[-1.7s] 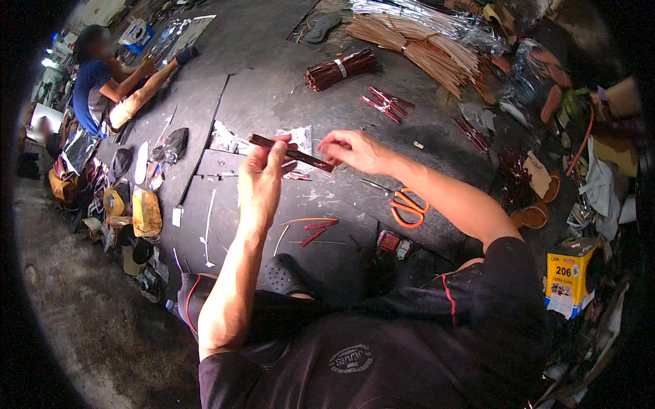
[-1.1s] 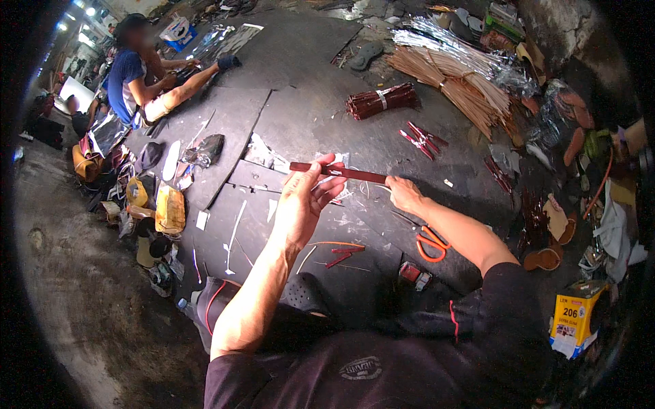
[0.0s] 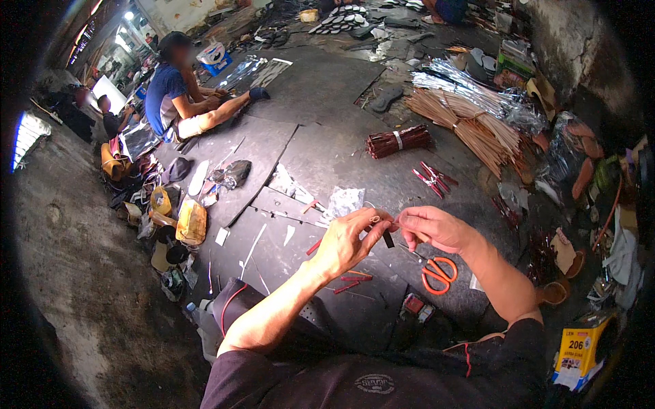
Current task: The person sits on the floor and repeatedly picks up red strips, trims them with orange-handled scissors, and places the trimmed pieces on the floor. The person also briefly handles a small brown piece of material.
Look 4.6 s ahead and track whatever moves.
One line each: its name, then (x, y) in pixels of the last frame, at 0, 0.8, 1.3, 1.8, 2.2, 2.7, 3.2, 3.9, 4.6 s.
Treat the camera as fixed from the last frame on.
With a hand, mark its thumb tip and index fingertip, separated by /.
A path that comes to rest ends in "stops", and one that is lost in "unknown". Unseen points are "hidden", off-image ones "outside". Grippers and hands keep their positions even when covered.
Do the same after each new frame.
dark red strip with metal ornament: (383, 229) (380, 212) (382, 214) (382, 214) (380, 218) (380, 219) (380, 219) (378, 225) (360, 198)
left hand: (385, 228)/(385, 219) (362, 207)/(378, 203) (367, 209)/(384, 209) (365, 209)/(384, 210) (379, 218)/(382, 211) (374, 216)/(377, 210) (377, 219)/(379, 208) (379, 222)/(379, 208) (355, 200)/(357, 191)
right hand: (405, 223)/(397, 230) (394, 216)/(391, 220) (392, 215)/(391, 220) (391, 216)/(389, 220) (390, 219)/(389, 224) (395, 220)/(396, 229) (393, 220)/(394, 228) (391, 223)/(392, 229) (433, 276)/(439, 259)

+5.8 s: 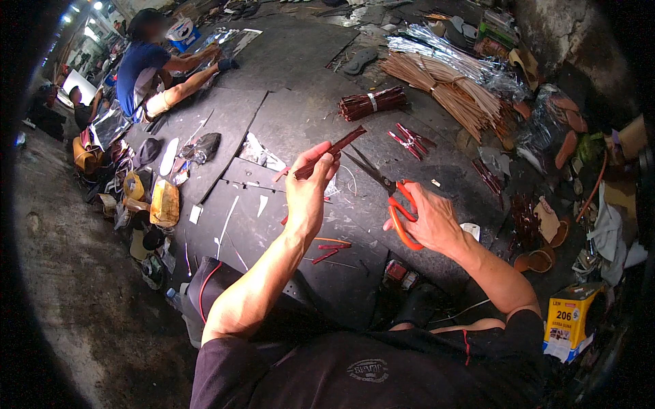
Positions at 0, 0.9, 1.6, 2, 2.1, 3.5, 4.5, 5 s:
orange-handled scissors: (394, 196) (388, 198) (413, 231) stops
dark red strip with metal ornament: (332, 151) (332, 158) (346, 161) (366, 176) (368, 181) (532, 235) hidden hidden
left hand: (328, 155)/(327, 146) (333, 159)/(327, 149) (339, 160)/(339, 153) (365, 174)/(363, 171) (368, 180)/(364, 176) (339, 173)/(336, 160) (357, 168)/(359, 163) (320, 143)/(319, 138)
right hand: (387, 227)/(406, 186) (385, 223)/(401, 190) (416, 212)/(422, 204) (378, 186)/(382, 177) (377, 187)/(378, 185) (534, 228)/(538, 227) (488, 187)/(489, 186) (480, 179)/(483, 171)

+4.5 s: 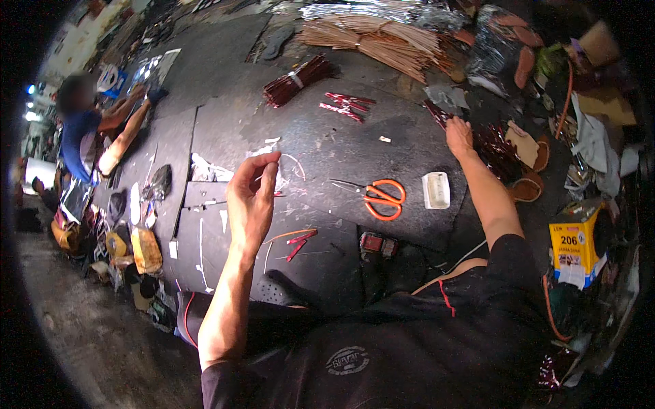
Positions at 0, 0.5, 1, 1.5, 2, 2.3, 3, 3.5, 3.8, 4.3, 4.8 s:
dark red strip with metal ornament: hidden hidden (423, 112) (230, 173) (129, 189) (142, 174) (258, 158) (290, 158) (287, 161) stops
left hand: (273, 165)/(276, 157) (224, 156)/(228, 149) (245, 177)/(249, 169) (204, 170)/(220, 164) (107, 194)/(118, 182) (128, 174)/(135, 167) (231, 157)/(244, 144) (260, 159)/(288, 154) (256, 163)/(285, 156) (266, 169)/(287, 163) (273, 164)/(283, 158)
right hand: (447, 126)/(448, 125) (435, 120)/(436, 112) (416, 114)/(419, 107) (271, 158)/(268, 144) (285, 139)/(281, 140) (276, 123)/(277, 122) (297, 163)/(295, 165) (304, 158)/(305, 163) (297, 159)/(301, 165) (295, 163)/(300, 168) (302, 166)/(308, 171)

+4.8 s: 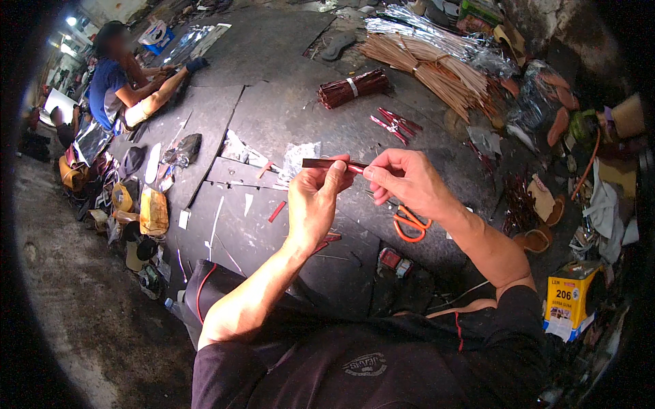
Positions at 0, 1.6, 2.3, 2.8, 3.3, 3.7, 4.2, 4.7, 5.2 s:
orange-handled scissors: (403, 218) (403, 218) (403, 218) (401, 211) (387, 168) (383, 177) (378, 180) (391, 191) (400, 212)
dark red strip with metal ornament: (353, 167) (352, 181) (336, 168) (310, 140) (307, 136) (310, 140) (311, 141) (301, 136) (356, 161)
left hand: (340, 161)/(347, 158) (350, 178)/(350, 165) (337, 169)/(330, 151) (308, 139)/(309, 128) (306, 139)/(304, 130) (308, 140)/(306, 133) (313, 142)/(309, 134) (297, 136)/(296, 130) (355, 160)/(350, 154)
right hand: (368, 171)/(368, 177) (367, 182)/(368, 186) (362, 170)/(369, 176) (409, 225)/(412, 208) (383, 195)/(394, 159) (372, 209)/(394, 163) (370, 213)/(391, 168) (388, 202)/(400, 193) (373, 167)/(369, 163)

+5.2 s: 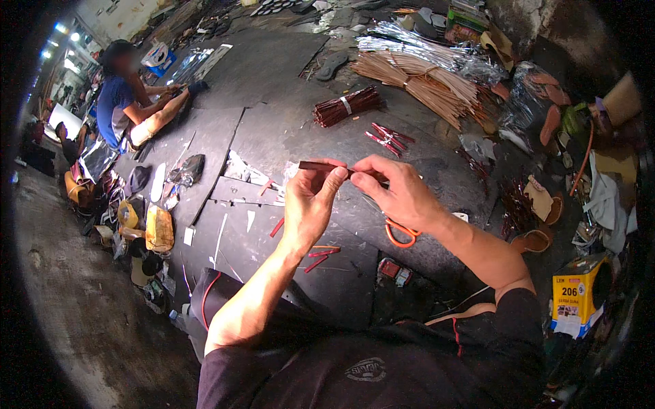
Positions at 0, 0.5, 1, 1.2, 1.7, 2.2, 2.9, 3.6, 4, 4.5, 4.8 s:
dark red strip with metal ornament: (346, 171) (337, 164) (355, 151) (349, 144) (372, 184) (526, 203) hidden hidden hidden hidden hidden
left hand: (344, 169)/(340, 165) (329, 162)/(327, 152) (315, 167)/(324, 164) (320, 169)/(330, 168) (290, 154)/(302, 150) (290, 150)/(298, 138) (321, 159)/(324, 153) (194, 124)/(202, 107) (199, 137)/(209, 124) (198, 148)/(205, 138) (201, 157)/(206, 148)
right hand: (361, 176)/(359, 173) (369, 167)/(361, 169) (391, 157)/(373, 155) (378, 163)/(357, 174) (385, 198)/(377, 189) (530, 208)/(533, 205) (484, 276)/(496, 271) (481, 277)/(494, 273) (484, 181)/(483, 177) (308, 214)/(315, 212) (328, 253)/(322, 247)

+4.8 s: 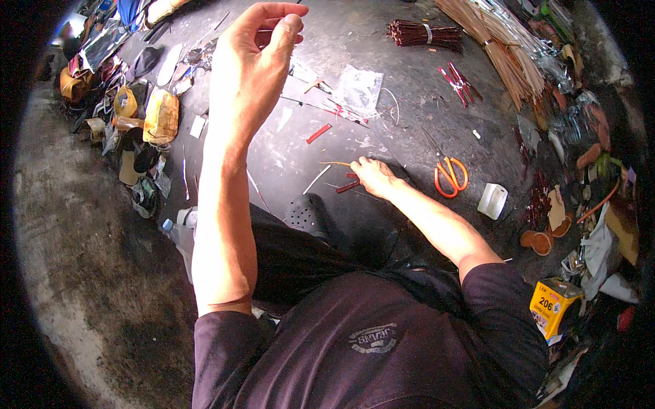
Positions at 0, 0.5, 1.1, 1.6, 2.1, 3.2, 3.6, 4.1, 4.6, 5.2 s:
short dark red strip: (360, 177) (398, 95) (522, 125) (524, 116) (504, 86) (487, 73) (486, 79) (484, 80) (486, 86) (488, 89)
left hand: (297, 17)/(300, 9) (377, 53)/(373, 42) (489, 98)/(485, 87) (502, 101)/(493, 88) (463, 51)/(466, 55) (469, 102)/(454, 89) (461, 114)/(458, 93) (458, 115)/(455, 84) (454, 117)/(465, 88) (477, 110)/(467, 101)
right hand: (362, 176)/(357, 168) (397, 96)/(391, 91) (506, 114)/(513, 105) (509, 101)/(510, 96) (508, 109)/(492, 110) (477, 119)/(481, 111) (459, 120)/(471, 113) (462, 118)/(473, 116) (468, 114)/(469, 109) (477, 112)/(472, 112)

